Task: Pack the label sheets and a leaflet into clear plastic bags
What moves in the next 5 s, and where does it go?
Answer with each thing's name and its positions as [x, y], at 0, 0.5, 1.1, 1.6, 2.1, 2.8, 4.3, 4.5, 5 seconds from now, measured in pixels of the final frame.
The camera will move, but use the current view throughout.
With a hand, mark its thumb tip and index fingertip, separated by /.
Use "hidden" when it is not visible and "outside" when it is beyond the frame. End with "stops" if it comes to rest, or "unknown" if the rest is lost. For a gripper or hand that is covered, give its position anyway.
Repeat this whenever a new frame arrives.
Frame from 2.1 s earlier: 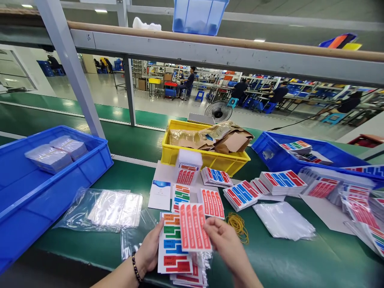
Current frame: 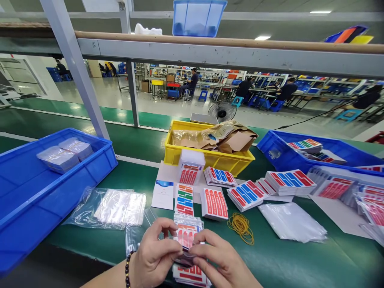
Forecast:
red label sheet: [187, 254] [186, 255] [188, 268] [190, 248] [183, 248] stops
clear plastic bag: [187, 254] [186, 253] [188, 266] [189, 246] [183, 245] stops
clear plastic bag: [139, 230] [139, 230] [139, 230] [149, 227] [151, 228] [147, 228] [149, 232] [153, 239] [154, 240]
left hand: [174, 250]/[182, 252] [173, 250]/[180, 247] [184, 262]/[187, 268] [157, 232]/[153, 231] [152, 236]/[148, 236] [155, 241]/[148, 245] [158, 229]/[150, 243] [162, 242]/[154, 257] [160, 233]/[155, 251]
right hand: [198, 259]/[191, 257] [202, 254]/[198, 259] [196, 263]/[191, 267] [195, 219]/[193, 222] [181, 227]/[178, 228] [158, 226]/[159, 223] [159, 234]/[164, 239] [158, 252]/[169, 254] [161, 243]/[163, 238]

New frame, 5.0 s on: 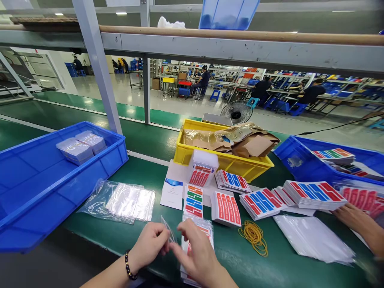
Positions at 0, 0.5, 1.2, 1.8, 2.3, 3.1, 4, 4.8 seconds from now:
clear plastic bag: [169, 238] [171, 245] [161, 251] [171, 253] [175, 259] [182, 262] [172, 273] [174, 274]
white and blue leaflet: [172, 194] [172, 194] [171, 192] [163, 230] [164, 242] [169, 246] [184, 237] [183, 237]
multicolour label sheet: [194, 201] [194, 201] [194, 201] [194, 201] [193, 201] [194, 201] [190, 250] [188, 249]
left hand: [171, 232]/[166, 249] [164, 242]/[166, 241] [157, 237]/[152, 243] [162, 224]/[165, 228] [163, 233]/[171, 237] [169, 237]/[177, 238] [187, 230]/[193, 241] [187, 229]/[192, 240]
right hand: [173, 242]/[175, 237] [177, 244]/[177, 248] [176, 205]/[175, 204] [192, 198]/[190, 198] [198, 194]/[198, 188] [202, 189]/[201, 189] [219, 206]/[231, 204] [224, 207]/[230, 215]

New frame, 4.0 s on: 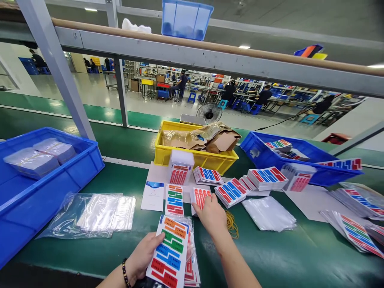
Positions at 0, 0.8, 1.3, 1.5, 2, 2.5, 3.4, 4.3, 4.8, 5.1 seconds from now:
clear plastic bag: [151, 282] [152, 282] [153, 282] [153, 283] [162, 280] [163, 276] [169, 257] [182, 237] [180, 248] [178, 261]
multicolour label sheet: [170, 252] [168, 252] [169, 251] [168, 249] [168, 243] [159, 254] [163, 272] hidden hidden hidden
red label sheet: [202, 198] [203, 200] [203, 201] [204, 200] [194, 212] [167, 230] [171, 250] [182, 236] [180, 249] [178, 262]
left hand: [167, 233]/[174, 243] [166, 232]/[172, 241] [167, 230]/[172, 240] [167, 230]/[172, 239] [164, 223]/[170, 232] [165, 225]/[171, 230] [171, 241]/[176, 246] [165, 253]/[176, 252] [165, 256]/[175, 256] [165, 256]/[173, 259]
right hand: [197, 203]/[207, 198] [201, 202]/[207, 209] [204, 215]/[203, 207] [206, 212]/[203, 209] [199, 224]/[196, 215] [165, 252]/[162, 246] [184, 230]/[182, 226] [200, 230]/[195, 222] [192, 252]/[188, 238] [192, 258]/[181, 252]

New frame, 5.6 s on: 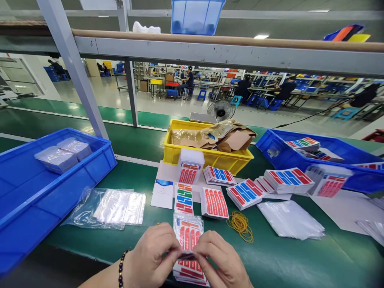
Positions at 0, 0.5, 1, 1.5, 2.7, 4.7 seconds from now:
clear plastic bag: [188, 257] [191, 262] [188, 245] [190, 245] hidden hidden
red label sheet: [188, 258] [191, 265] [189, 245] [191, 245] hidden hidden
stack of bagged label sheets: [190, 252] [190, 252] [190, 252] [187, 250] [199, 232] [195, 163]
left hand: [177, 251]/[179, 256] [182, 246]/[182, 229] [168, 247]/[172, 233] [179, 268]/[181, 244] [175, 229]/[176, 217] [187, 170]/[174, 163]
right hand: [200, 253]/[195, 255] [198, 236]/[195, 241] [180, 252]/[177, 228] [210, 232]/[209, 228] [194, 237]/[195, 220] [195, 168]/[206, 155]

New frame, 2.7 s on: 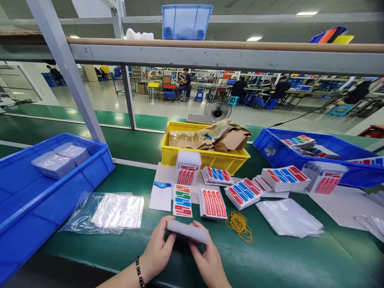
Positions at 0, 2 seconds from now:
stack of bagged label sheets: [188, 233] [191, 165]
left hand: [173, 231]/[174, 219] [185, 171]/[171, 165]
right hand: [192, 240]/[193, 222] [193, 169]/[203, 156]

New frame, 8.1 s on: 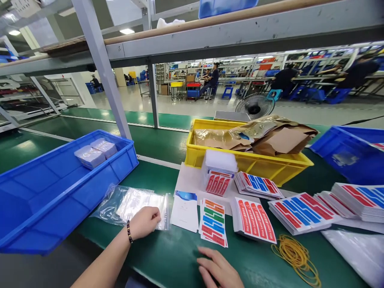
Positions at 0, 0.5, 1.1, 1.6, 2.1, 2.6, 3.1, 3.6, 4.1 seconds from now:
clear plastic bag: [155, 210] [177, 260] [178, 257] [180, 257] [182, 253] [180, 257] [179, 258] [174, 258] [176, 253]
left hand: [158, 219]/[157, 224] [191, 234]/[186, 245] outside outside outside outside [186, 226]/[183, 241] [189, 236]/[184, 249] [180, 229]/[176, 240]

